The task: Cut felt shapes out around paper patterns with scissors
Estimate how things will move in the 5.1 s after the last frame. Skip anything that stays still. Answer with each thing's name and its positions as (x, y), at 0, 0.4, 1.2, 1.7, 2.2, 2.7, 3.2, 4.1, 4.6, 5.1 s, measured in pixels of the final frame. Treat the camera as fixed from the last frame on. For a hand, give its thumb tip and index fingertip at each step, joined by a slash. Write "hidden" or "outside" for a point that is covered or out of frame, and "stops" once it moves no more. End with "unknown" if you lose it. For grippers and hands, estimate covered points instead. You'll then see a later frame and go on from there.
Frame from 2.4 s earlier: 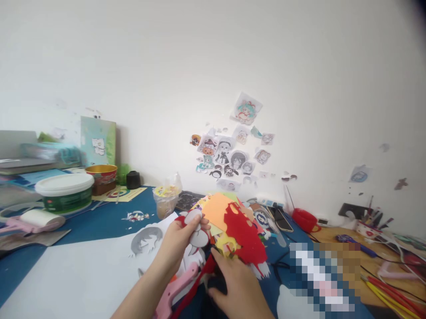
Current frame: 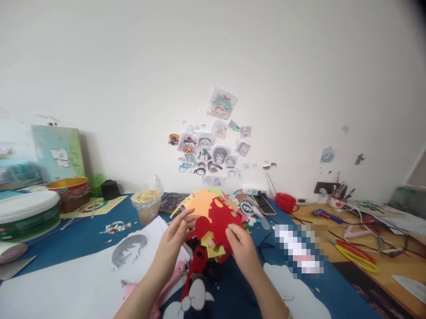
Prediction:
red felt bow shape: (212, 231) (215, 229) (215, 222) (213, 221) (215, 224) (215, 224) (215, 223) (197, 225) (203, 228) (179, 217)
left hand: (191, 221)/(195, 212) (208, 233)/(203, 218) (196, 232)/(196, 226) (197, 233)/(194, 226) (199, 227)/(200, 235) (200, 226)/(200, 238) (199, 222)/(199, 239) (199, 225)/(194, 243) (203, 225)/(203, 240) (179, 213)/(183, 213)
right hand: (226, 228)/(226, 239) (229, 225)/(225, 233) (228, 226)/(225, 235) (229, 225)/(226, 221) (226, 228)/(226, 231) (229, 228)/(229, 236) (234, 222)/(227, 230) (222, 231)/(218, 228) (217, 235)/(222, 243) (193, 290)/(190, 286)

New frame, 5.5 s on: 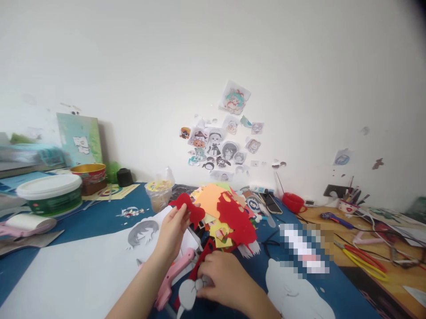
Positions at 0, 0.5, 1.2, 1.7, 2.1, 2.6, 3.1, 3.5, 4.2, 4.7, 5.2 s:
red felt bow shape: (188, 207) (180, 204) (184, 208) (190, 215) (195, 225) (207, 233) (213, 234) (214, 236) (206, 228) (211, 231) (213, 233)
white paper bow pattern: (194, 288) (202, 245) (196, 245) (196, 245) (196, 245) hidden hidden hidden hidden hidden hidden
black-handled scissors: (219, 260) (219, 260) (207, 268) (216, 248) (224, 225) (228, 221) (227, 221) (224, 224) (221, 232) (223, 238) (225, 237)
long red felt scrap: (204, 253) (191, 279) (214, 267) stops
left hand: (189, 203)/(193, 203) (179, 199)/(182, 197) (185, 201)/(189, 203) (192, 204)/(197, 217) (201, 212)/(207, 221) (213, 220)/(222, 223) (221, 226)/(222, 238) (221, 227)/(222, 239) (211, 215)/(212, 220) (217, 220)/(214, 232) (218, 222)/(212, 234)
right hand: (197, 299)/(199, 281) (202, 248)/(200, 232) (215, 275)/(209, 267) (235, 229)/(238, 236) (236, 226)/(238, 227) (240, 223)/(239, 227) (242, 221)/(229, 216) (228, 226)/(222, 226) (221, 239)/(216, 231) (215, 245)/(216, 238) (218, 245)/(219, 239)

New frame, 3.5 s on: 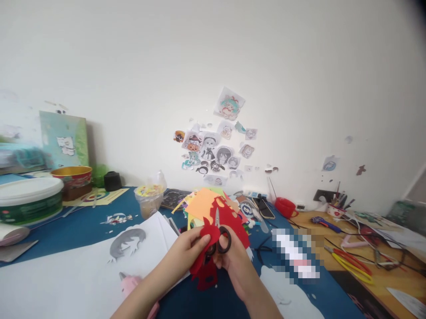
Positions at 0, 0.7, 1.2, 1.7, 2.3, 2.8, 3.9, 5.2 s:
red felt bow shape: (206, 244) (198, 236) (204, 239) (205, 241) (200, 242) (199, 243) (189, 245) (181, 252)
black-handled scissors: (217, 230) (214, 239) (216, 246) (218, 244) (215, 246) (215, 247) (213, 251) (210, 260)
left hand: (214, 234)/(215, 246) (204, 222)/(205, 227) (210, 226)/(207, 239) (211, 228)/(204, 242) (210, 226)/(208, 237) (212, 228)/(206, 241) (205, 234)/(200, 250) (199, 247)/(187, 263)
right hand: (221, 232)/(215, 232) (214, 247)/(209, 238) (208, 253)/(209, 246) (211, 253)/(212, 246) (204, 261)/(208, 247) (208, 262)/(210, 245) (201, 273)/(207, 252) (198, 282)/(206, 261)

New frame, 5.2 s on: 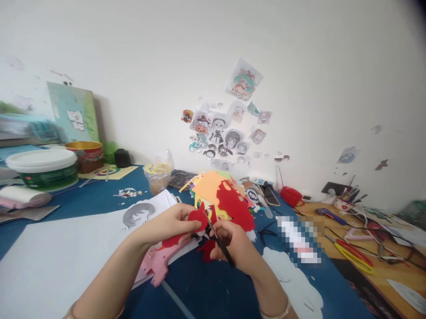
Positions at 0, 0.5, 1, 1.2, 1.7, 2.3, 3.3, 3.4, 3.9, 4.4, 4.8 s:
red felt bow shape: (188, 227) (188, 229) (188, 229) (188, 229) (188, 222) (195, 221) stops
left hand: (206, 224)/(194, 237) (202, 228)/(193, 241) (202, 231)/(196, 243) (202, 230)/(196, 242) (204, 214)/(197, 227) (213, 213)/(206, 225) (212, 214)/(205, 225) (211, 214)/(204, 224) (210, 212)/(202, 223) (212, 208)/(203, 218) (213, 208)/(206, 218)
right hand: (204, 255)/(212, 237) (202, 261)/(210, 238) (201, 264)/(210, 238) (201, 263)/(210, 237) (207, 248)/(213, 230) (208, 236)/(208, 231) (206, 246)/(208, 234) (205, 247)/(209, 234) (203, 244)/(210, 234) (202, 244)/(208, 233) (203, 240)/(207, 232)

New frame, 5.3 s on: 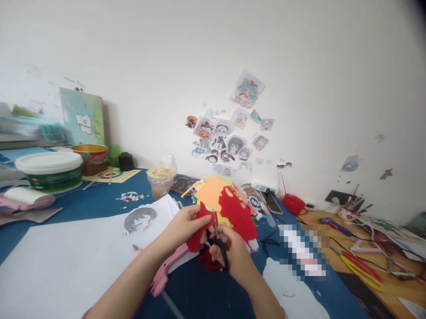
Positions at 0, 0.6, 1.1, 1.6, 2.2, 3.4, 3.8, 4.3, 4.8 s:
red felt bow shape: (198, 227) (198, 226) (199, 225) (202, 225) (205, 217) (214, 205) (212, 205) (203, 196) (194, 187)
black-handled scissors: (217, 237) (217, 236) (217, 235) (218, 235) (225, 229) (241, 223) (239, 222) (240, 222) (234, 224)
left hand: (216, 214)/(210, 224) (217, 213)/(209, 223) (216, 209)/(208, 220) (216, 210)/(207, 220) (206, 204)/(203, 208) (210, 209)/(202, 194) (207, 207)/(200, 194) (203, 199)/(198, 196) (200, 197)/(204, 214)
right hand: (206, 248)/(210, 239) (207, 246)/(213, 240) (205, 245)/(212, 239) (205, 243)/(212, 238) (212, 234)/(218, 226) (228, 224)/(233, 211) (224, 228)/(227, 211) (228, 231)/(227, 209) (220, 236)/(220, 214)

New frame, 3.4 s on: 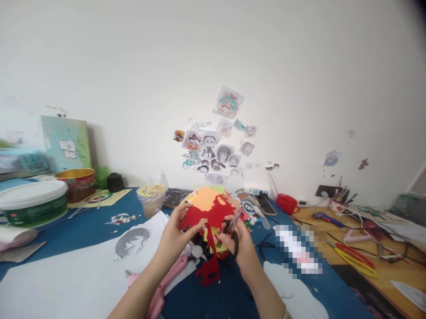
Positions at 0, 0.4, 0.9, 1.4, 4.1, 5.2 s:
red felt bow shape: (205, 217) (204, 217) (193, 210) (184, 202) (172, 246) hidden
black-handled scissors: (232, 231) (230, 231) (230, 231) (225, 233) (230, 305) (219, 306)
left hand: (201, 221)/(192, 208) (199, 220)/(191, 208) (193, 212)/(189, 210) (190, 211)/(196, 227) (180, 253)/(184, 239) unknown
right hand: (220, 234)/(225, 221) (216, 238)/(219, 221) (218, 241)/(218, 219) (212, 248)/(212, 226) outside/(230, 301) outside/(223, 283)

